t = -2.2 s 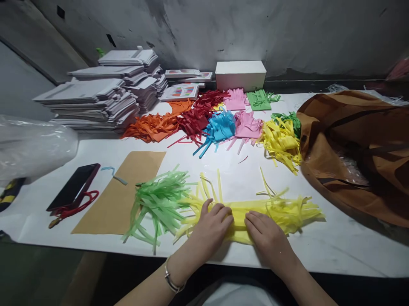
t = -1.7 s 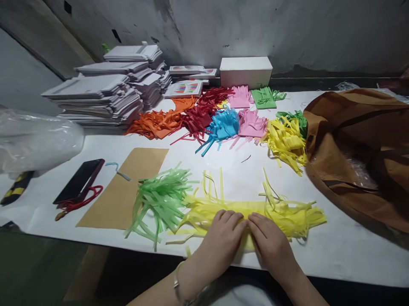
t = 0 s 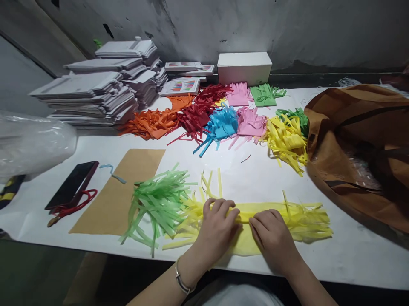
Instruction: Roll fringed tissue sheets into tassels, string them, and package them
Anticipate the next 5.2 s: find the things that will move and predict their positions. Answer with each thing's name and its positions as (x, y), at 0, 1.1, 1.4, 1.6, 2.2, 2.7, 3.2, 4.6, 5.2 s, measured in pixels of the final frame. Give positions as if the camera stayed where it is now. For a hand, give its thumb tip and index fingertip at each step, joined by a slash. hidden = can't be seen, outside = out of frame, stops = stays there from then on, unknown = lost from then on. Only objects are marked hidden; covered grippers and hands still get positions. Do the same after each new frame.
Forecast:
yellow fringed tissue sheet: (245, 218) (241, 220) (238, 220) (245, 221) (250, 221) (256, 219) hidden (353, 224) (371, 239)
yellow fringed tissue sheet: (245, 242) (245, 242) (245, 242) (245, 242) (245, 242) (245, 242) (275, 227) (254, 216) (254, 216)
left hand: (236, 218)/(237, 217) (235, 219)/(237, 223) (236, 219)/(234, 223) (234, 218)/(235, 222) (237, 220)/(237, 225) (249, 232)/(249, 234) (253, 232)/(259, 229) (348, 177)/(346, 179) (354, 181)/(351, 181)
right hand: (253, 223)/(247, 224) (245, 220)/(244, 224) (245, 222)/(244, 229) (262, 224)/(257, 227) (264, 220)/(258, 222) (266, 213)/(258, 214) unknown

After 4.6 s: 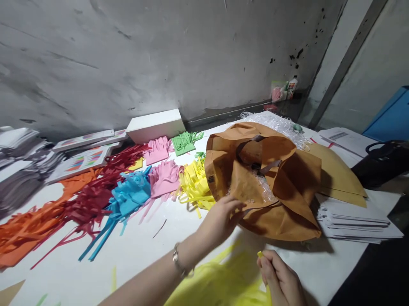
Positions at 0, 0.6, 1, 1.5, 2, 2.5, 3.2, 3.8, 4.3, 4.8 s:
yellow fringed tissue sheet: (256, 281) (261, 301) outside outside outside outside outside outside stops
yellow fringed tissue sheet: (208, 285) (208, 285) (208, 285) (208, 285) (208, 285) (208, 285) (208, 285) outside outside outside
left hand: (244, 216)/(246, 217) (245, 221)/(246, 221) outside outside outside outside outside outside outside outside
right hand: (262, 260)/(257, 273) (268, 278)/(262, 282) outside outside outside outside outside outside outside outside

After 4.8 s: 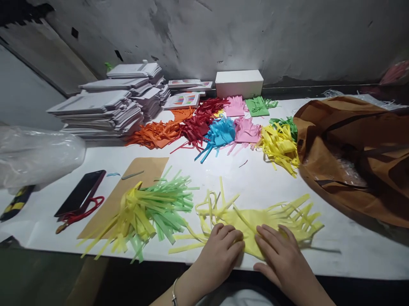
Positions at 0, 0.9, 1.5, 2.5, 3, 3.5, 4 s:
yellow fringed tissue sheet: (251, 229) (248, 225) (243, 223) (245, 223) (241, 223) (241, 228) (244, 228)
left hand: (241, 248)/(246, 245) (232, 232)/(234, 239) (229, 217)/(227, 224) (229, 218)/(229, 226) (233, 220)/(234, 220) (236, 227)/(239, 232) (231, 231)/(233, 237)
right hand: (259, 253)/(257, 235) (265, 235)/(262, 239) (260, 227)/(253, 221) (261, 220)/(264, 230) (250, 227)/(245, 232) (247, 229)/(244, 235) (258, 223)/(258, 230)

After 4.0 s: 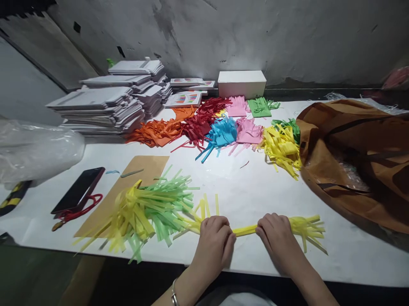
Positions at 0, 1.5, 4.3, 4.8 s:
yellow fringed tissue sheet: (245, 230) (247, 236) hidden (297, 234)
left hand: (231, 233)/(233, 239) (235, 231)/(236, 238) (332, 174)/(331, 178) (348, 198)/(329, 206)
right hand: (259, 226)/(258, 233) (261, 234)/(260, 240) unknown

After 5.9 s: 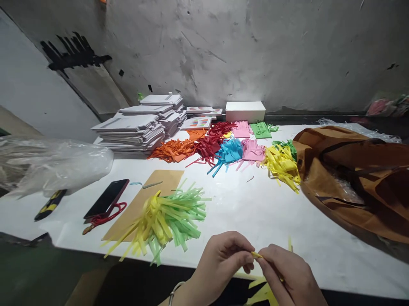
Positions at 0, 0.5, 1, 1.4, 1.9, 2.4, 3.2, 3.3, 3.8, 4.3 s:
yellow fringed tissue sheet: (259, 259) (228, 246) (172, 200) hidden hidden hidden hidden hidden hidden hidden
left hand: (255, 256)/(254, 257) (214, 233)/(217, 242) unknown
right hand: (260, 264)/(258, 272) (231, 243)/(230, 236) (238, 161)/(239, 156) (247, 160)/(249, 159) (246, 160)/(249, 160) (246, 156)/(248, 158) (245, 156)/(246, 158) (245, 156)/(246, 158) (247, 155)/(248, 157) (250, 153)/(251, 154)

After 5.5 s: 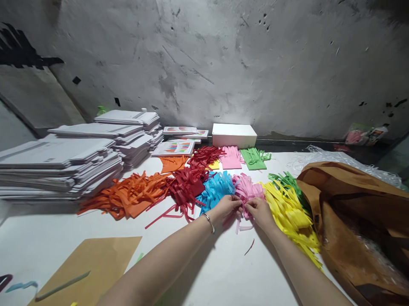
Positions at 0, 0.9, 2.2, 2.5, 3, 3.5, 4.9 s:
pink fringed tissue sheet: (247, 193) (249, 194) (252, 195) (254, 200) (311, 264) outside outside
left hand: (244, 199)/(245, 200) (244, 196)/(242, 195) (252, 193)/(251, 190) (243, 180)/(241, 177) (254, 198)/(254, 196) outside outside
right hand: (243, 202)/(245, 201) (258, 208)/(257, 211) (260, 210)/(260, 212) (272, 223)/(271, 228) outside/(354, 304) outside outside

